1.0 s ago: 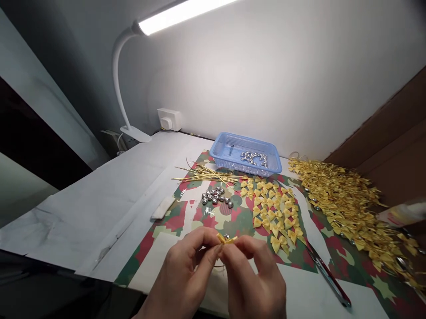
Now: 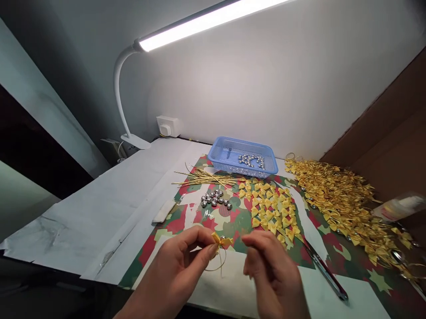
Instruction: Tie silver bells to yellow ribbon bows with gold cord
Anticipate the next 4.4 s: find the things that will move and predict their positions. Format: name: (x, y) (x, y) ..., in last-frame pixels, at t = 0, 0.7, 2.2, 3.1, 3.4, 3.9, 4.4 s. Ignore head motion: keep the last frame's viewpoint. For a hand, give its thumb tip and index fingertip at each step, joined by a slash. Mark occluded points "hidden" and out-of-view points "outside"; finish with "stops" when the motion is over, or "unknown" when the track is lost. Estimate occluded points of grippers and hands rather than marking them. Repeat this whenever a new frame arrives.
yellow ribbon bow with bell and gold cord loop: (222, 242) (223, 251) (224, 250) (219, 244) (222, 243) (219, 241) (220, 239)
left hand: (217, 240)/(218, 252) (224, 251)/(227, 241) (226, 257)/(225, 271) (225, 249)/(222, 263) (219, 237)/(214, 252) (223, 245)/(224, 259) (219, 239)/(213, 255)
right hand: (251, 253)/(242, 250) (226, 245)/(226, 268) unknown

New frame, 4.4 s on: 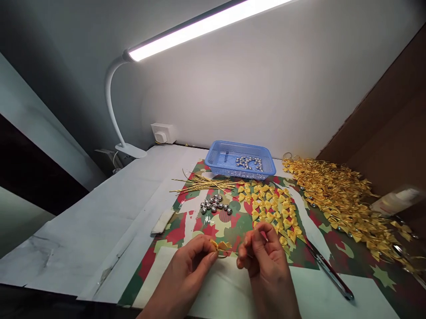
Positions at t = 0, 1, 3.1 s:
yellow ribbon bow with bell and gold cord loop: (222, 247) (220, 244) (233, 257)
sewing needle with thin yellow thread: (245, 252) (279, 242) (340, 275)
left hand: (221, 248)/(216, 265) (211, 240)/(208, 246) (238, 256)/(231, 245)
right hand: (257, 229)/(255, 232) (284, 230)/(282, 233) (342, 269)/(338, 267)

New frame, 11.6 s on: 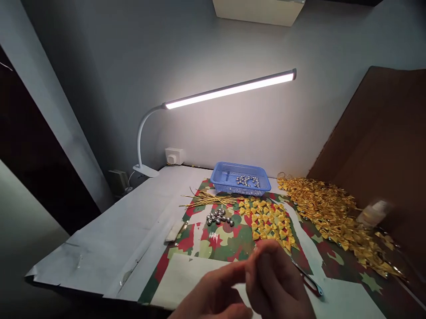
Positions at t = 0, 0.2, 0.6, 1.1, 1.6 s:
sewing needle with thin yellow thread: hidden (272, 284) (257, 262) (242, 252) (242, 247)
left hand: (253, 311)/(259, 289) (243, 280)/(245, 299) (179, 236)/(179, 226) (206, 244)/(210, 233) (222, 260)/(226, 242)
right hand: (261, 246)/(250, 262) (278, 244)/(274, 250) (266, 252)/(262, 256) (253, 250)/(244, 248) (242, 258)/(237, 269)

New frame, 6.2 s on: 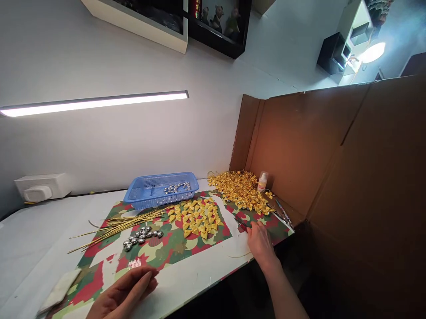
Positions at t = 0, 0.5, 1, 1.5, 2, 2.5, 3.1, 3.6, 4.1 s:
yellow ribbon bow: hidden (220, 222) (186, 258) (166, 307) (168, 316) (159, 317) (156, 315) (163, 314) outside
red-handled thread snips: (242, 224) (246, 235) stops
right hand: (244, 229)/(247, 224) (218, 222)/(221, 216) (201, 252)/(195, 260) (182, 284)/(174, 293) (173, 284)/(180, 317) (186, 284)/(178, 282) (174, 295)/(162, 302) (175, 300)/(163, 312) (170, 307)/outside

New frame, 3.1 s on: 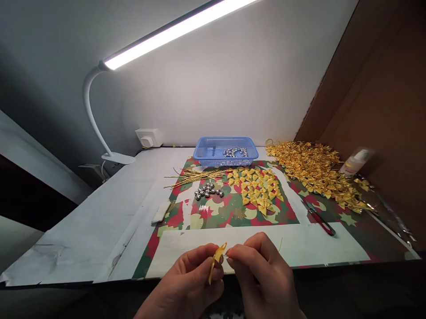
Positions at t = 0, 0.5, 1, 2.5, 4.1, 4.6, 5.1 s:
yellow ribbon bow: (218, 258) (216, 262) (205, 275) (205, 275) (214, 243) (215, 236) (215, 236)
left hand: (222, 259)/(218, 249) (222, 260)/(219, 253) (222, 266)/(223, 266) (222, 266)/(229, 275) (213, 239)/(220, 239) (204, 199)/(203, 192) (212, 218)/(215, 219)
right hand: (236, 257)/(225, 260) (236, 260)/(226, 268) (231, 263)/(221, 271) (238, 262)/(230, 270) unknown

